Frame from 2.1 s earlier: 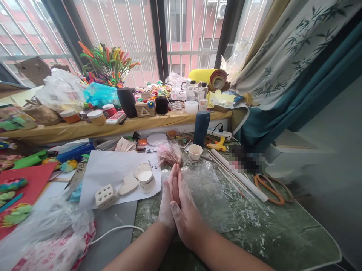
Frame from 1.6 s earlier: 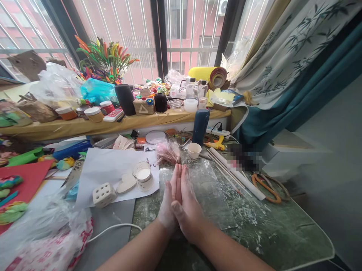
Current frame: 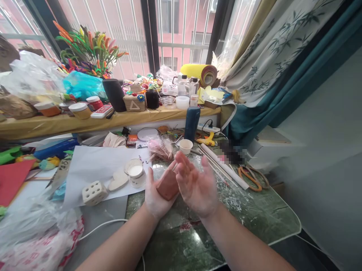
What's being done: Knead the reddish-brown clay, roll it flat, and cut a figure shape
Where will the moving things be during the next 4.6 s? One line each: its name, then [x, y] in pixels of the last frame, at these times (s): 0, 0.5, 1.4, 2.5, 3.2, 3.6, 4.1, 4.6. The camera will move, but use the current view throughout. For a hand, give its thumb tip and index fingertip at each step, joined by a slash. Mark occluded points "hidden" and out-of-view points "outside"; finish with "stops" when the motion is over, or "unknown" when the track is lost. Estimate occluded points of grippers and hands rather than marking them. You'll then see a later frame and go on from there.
reddish-brown clay slab: [168, 184] [163, 194] [167, 182] [180, 180] [181, 180] [183, 179] [183, 176] [180, 176]
left hand: [153, 169]/[174, 164] [152, 168]/[176, 163] [157, 176]/[161, 159] [167, 170]/[169, 166] [172, 171]/[171, 167] [181, 179]/[179, 173] [166, 167]/[167, 167] [179, 177]/[178, 171]
right hand: [196, 165]/[170, 159] [197, 167]/[163, 168] [184, 172]/[176, 169] [178, 184]/[176, 173] [180, 185]/[179, 179] [181, 182]/[181, 175] [183, 178]/[183, 177] [180, 181]/[179, 176]

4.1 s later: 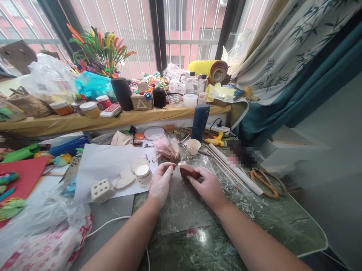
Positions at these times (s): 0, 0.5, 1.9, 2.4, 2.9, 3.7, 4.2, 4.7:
left hand: [173, 166]/[174, 165] [186, 177]/[185, 169] [175, 167]/[176, 165] [187, 176]/[182, 169] [172, 165]/[173, 164] [175, 167]/[175, 164] [176, 168]/[176, 166] [177, 168]/[177, 166]
right hand: [190, 177]/[190, 176] [187, 180]/[186, 175] [187, 181]/[185, 176] [186, 181]/[185, 173] [190, 176]/[189, 171] [191, 178]/[188, 169] [193, 175]/[190, 168] [193, 176]/[193, 164]

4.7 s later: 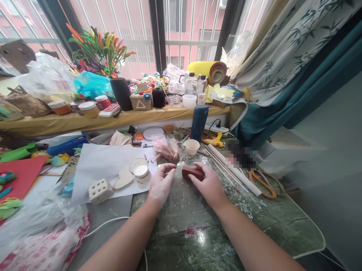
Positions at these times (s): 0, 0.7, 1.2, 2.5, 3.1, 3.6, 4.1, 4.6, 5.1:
reddish-brown clay slab: [192, 174] [191, 178] [189, 181] [188, 175] [185, 185] [187, 181] [195, 172] [189, 176] [190, 177]
left hand: [176, 169]/[176, 167] [189, 184]/[187, 176] [189, 184]/[187, 176] [169, 167]/[172, 165] [188, 201]/[189, 175] [188, 192]/[185, 166] [177, 171]/[173, 162] [185, 182]/[184, 173] [177, 171]/[177, 166]
right hand: [192, 176]/[192, 165] [190, 179]/[192, 174] [194, 175]/[189, 173] [189, 186]/[185, 174] [196, 172]/[194, 169] [191, 183]/[189, 175] [192, 177]/[193, 170] [191, 179]/[192, 167] [189, 182]/[189, 178]

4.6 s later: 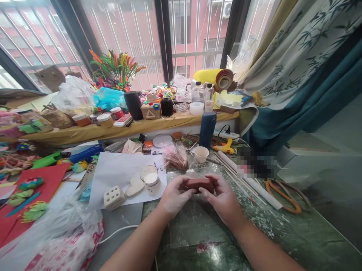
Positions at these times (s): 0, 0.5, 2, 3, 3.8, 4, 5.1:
reddish-brown clay slab: [200, 185] [201, 186] [199, 183] [190, 182] [192, 184] [190, 182] [196, 187]
left hand: [195, 191]/[194, 181] [187, 179]/[187, 174] [197, 187]/[192, 182] [190, 187]/[190, 177] [192, 188]/[188, 173] [191, 186]/[191, 178] [195, 191]/[195, 178]
right hand: [201, 188]/[203, 176] [199, 191]/[200, 187] [199, 190]/[195, 181] [209, 177]/[206, 177] [200, 192]/[199, 177] [207, 181]/[212, 165] [202, 190]/[199, 173]

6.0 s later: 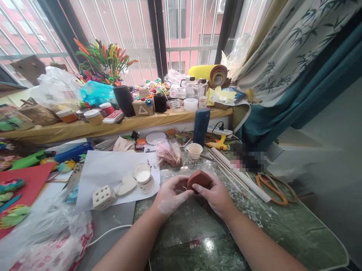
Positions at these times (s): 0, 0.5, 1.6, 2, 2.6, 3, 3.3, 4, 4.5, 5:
reddish-brown clay slab: [199, 181] [194, 181] [190, 186] [192, 184] [190, 182] [195, 180] [199, 178] [195, 179] stops
left hand: [193, 191]/[191, 180] [188, 188]/[189, 178] [190, 192]/[191, 183] [190, 189]/[191, 184] [193, 188]/[189, 181] [191, 185]/[189, 181] [181, 176]/[180, 171] [186, 179]/[182, 171] [178, 174]/[178, 171] [177, 173]/[177, 171]
right hand: [194, 185]/[194, 175] [194, 184]/[193, 180] [192, 187]/[190, 186] [198, 177]/[193, 175] [195, 184]/[191, 178] [194, 186]/[191, 176] [196, 183]/[193, 177] [193, 186]/[193, 171] [192, 188]/[189, 175] [193, 185]/[190, 175]

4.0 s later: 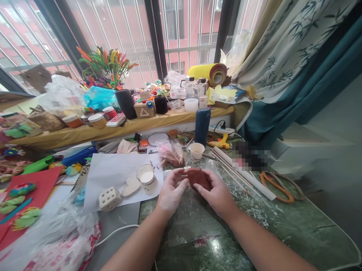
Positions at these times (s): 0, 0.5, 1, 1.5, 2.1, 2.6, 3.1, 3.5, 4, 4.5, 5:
reddish-brown clay slab: [198, 179] [195, 181] [196, 179] [196, 179] [195, 184] [201, 177] [199, 179] [196, 182] [197, 185] [186, 177] [185, 178]
left hand: [189, 179]/[185, 171] [181, 174]/[181, 172] [180, 174]/[180, 172] [180, 174]/[180, 172] [194, 187]/[192, 178] [180, 172]/[182, 171] [196, 188]/[195, 180] [191, 184]/[188, 176] [194, 189]/[192, 179] [181, 174]/[181, 171] [186, 177]/[186, 169]
right hand: [196, 186]/[196, 171] [195, 188]/[192, 176] [197, 185]/[193, 175] [196, 184]/[193, 174] [192, 191]/[192, 184] [197, 181]/[196, 176] [196, 183]/[195, 174] [196, 186]/[195, 175] [195, 189]/[194, 184] [197, 183]/[192, 177] [194, 186]/[191, 180]

